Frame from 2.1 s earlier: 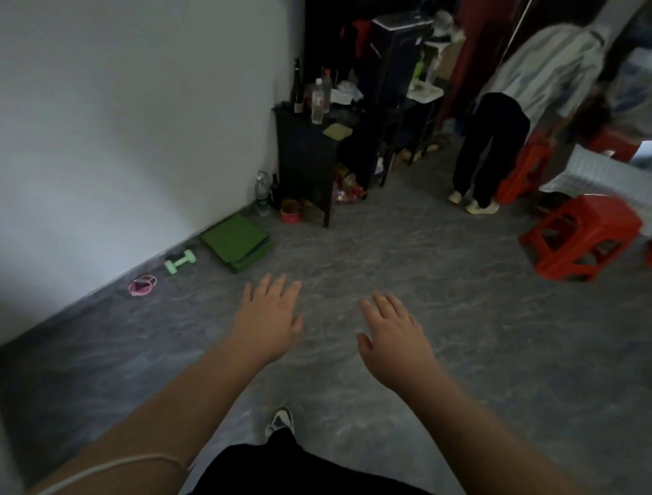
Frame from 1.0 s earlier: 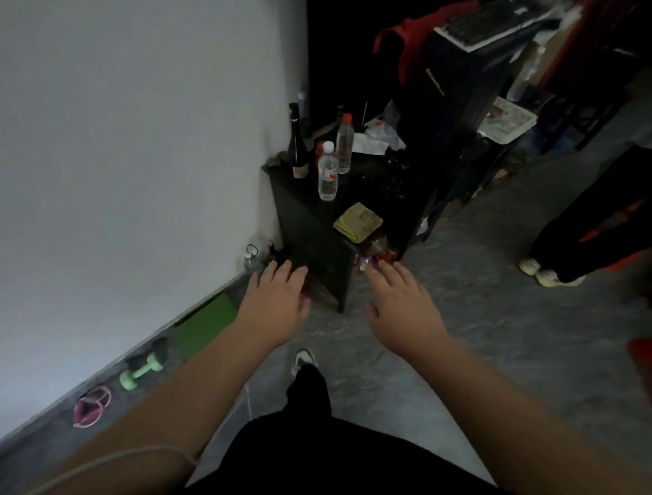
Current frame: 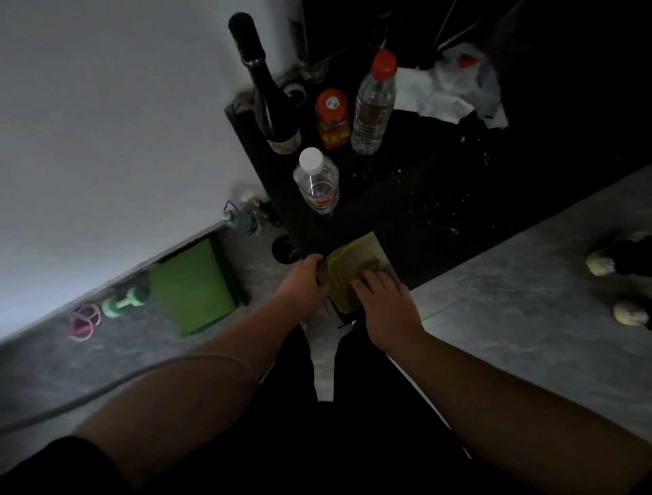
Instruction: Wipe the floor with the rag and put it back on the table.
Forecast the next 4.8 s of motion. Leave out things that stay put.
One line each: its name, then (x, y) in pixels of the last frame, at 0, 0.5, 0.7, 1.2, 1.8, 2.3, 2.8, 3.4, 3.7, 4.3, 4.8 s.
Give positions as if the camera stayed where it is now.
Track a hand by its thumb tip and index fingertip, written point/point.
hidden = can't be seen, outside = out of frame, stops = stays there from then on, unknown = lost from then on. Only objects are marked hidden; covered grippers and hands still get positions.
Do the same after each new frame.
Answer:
yellow-green rag: (358, 270) (345, 274) (291, 311) outside outside outside outside outside outside outside outside
left hand: (332, 282)/(323, 262) (322, 280)/(319, 276) (266, 325)/(261, 322) outside unknown
right hand: (367, 318)/(357, 287) (354, 296)/(346, 284) (313, 331)/(299, 311) outside unknown

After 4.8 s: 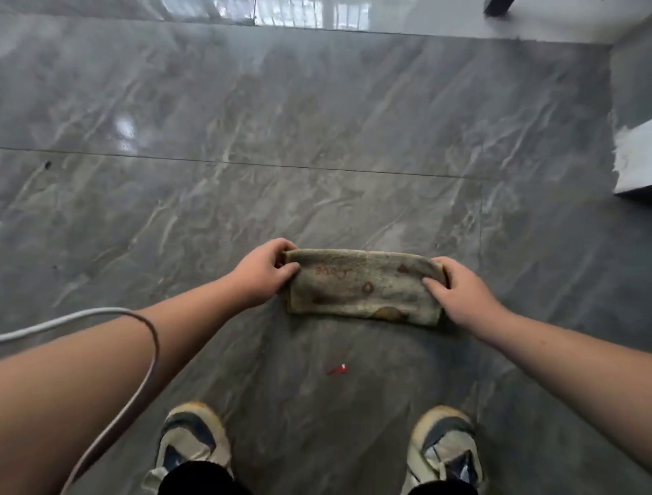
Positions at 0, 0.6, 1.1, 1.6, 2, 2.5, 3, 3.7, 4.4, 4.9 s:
yellow-green rag: (365, 286) (366, 283) (361, 285) (360, 279) (348, 237) (354, 157) (357, 74) (356, 82) (312, 243) (278, 289)
left hand: (296, 268)/(298, 261) (359, 284)/(361, 247) (354, 302)/(356, 265) (352, 292)/(355, 254) (340, 249)/(342, 213) (351, 164)/(352, 128) (356, 76)/(356, 42) (354, 85)/(356, 52) (305, 252)/(309, 215) (268, 303)/(271, 264)
right hand: (423, 283)/(421, 271) (382, 291)/(386, 255) (368, 300)/(372, 264) (363, 295)/(373, 256) (349, 252)/(359, 215) (357, 168)/(366, 133) (361, 79)/(369, 44) (360, 87)/(368, 54) (313, 255)/(324, 218) (285, 308)/(294, 268)

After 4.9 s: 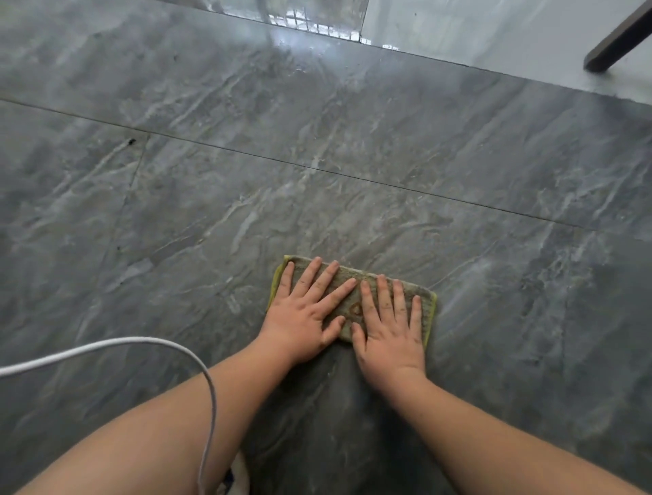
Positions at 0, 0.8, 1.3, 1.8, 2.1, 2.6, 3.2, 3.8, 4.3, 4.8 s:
yellow-green rag: (352, 306) (353, 177) (360, 88) (359, 69) (360, 68) (358, 69) (279, 220) (223, 266) (230, 143) (254, 43)
left hand: (342, 319)/(350, 278) (344, 182)/(352, 147) (352, 91)/(359, 60) (352, 73)/(360, 43) (351, 75)/(360, 44) (352, 76)/(361, 44) (269, 229)/(283, 192) (208, 274)/(220, 238) (218, 147)/(227, 113) (244, 47)/(249, 15)
right hand: (356, 327)/(370, 286) (354, 188)/(365, 152) (361, 95)/(371, 64) (361, 73)/(373, 44) (360, 74)/(372, 44) (362, 75)/(373, 44) (279, 232)/(300, 197) (221, 277)/(242, 240) (226, 151)/(241, 116) (249, 44)/(261, 15)

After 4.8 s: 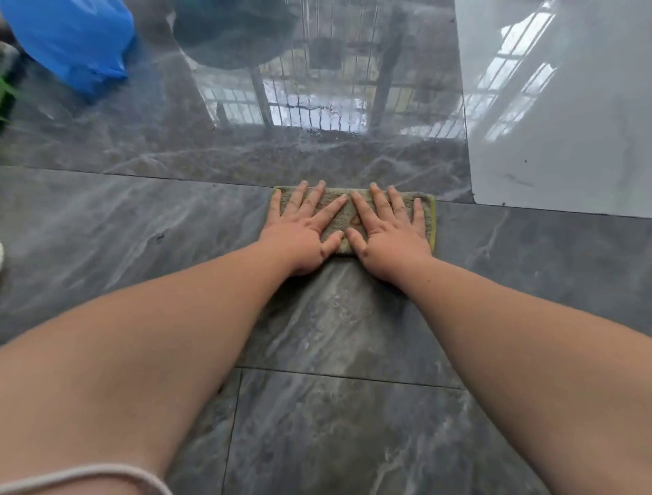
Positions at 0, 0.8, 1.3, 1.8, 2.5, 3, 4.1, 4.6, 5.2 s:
yellow-green rag: (351, 223) (313, 347) outside outside outside outside outside outside outside
left hand: (342, 230)/(341, 191) (298, 359)/(305, 307) outside outside outside/(584, 472) outside outside outside outside
right hand: (349, 228)/(357, 190) (303, 363)/(321, 314) outside outside outside/(603, 488) outside outside outside outside

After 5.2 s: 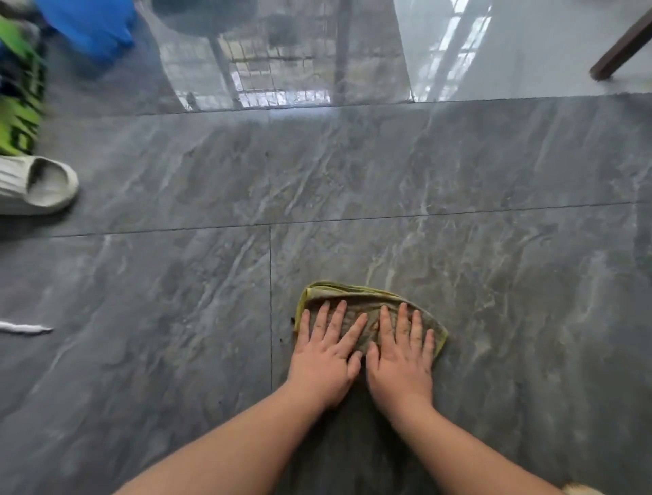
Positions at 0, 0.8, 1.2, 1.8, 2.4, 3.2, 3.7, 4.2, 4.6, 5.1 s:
yellow-green rag: (368, 325) (397, 171) (449, 215) (559, 301) (486, 321) (487, 319) (490, 318) (457, 316) (452, 317) (469, 323)
left hand: (361, 348)/(361, 310) (394, 183)/(390, 157) (444, 231)/(441, 201) (554, 317)/(558, 284) (475, 350)/(471, 313) (470, 335)/(477, 304) (461, 322)/(476, 308) (406, 328)/(418, 313) (406, 315)/(415, 304) (397, 338)/(397, 327)
right hand: (372, 350)/(387, 318) (403, 177)/(403, 148) (455, 230)/(454, 197) (565, 329)/(574, 296) (504, 342)/(490, 303) (553, 336)/(569, 316) (531, 322)/(520, 313) (467, 330)/(456, 311) (458, 310)/(473, 303) (473, 315)/(481, 300)

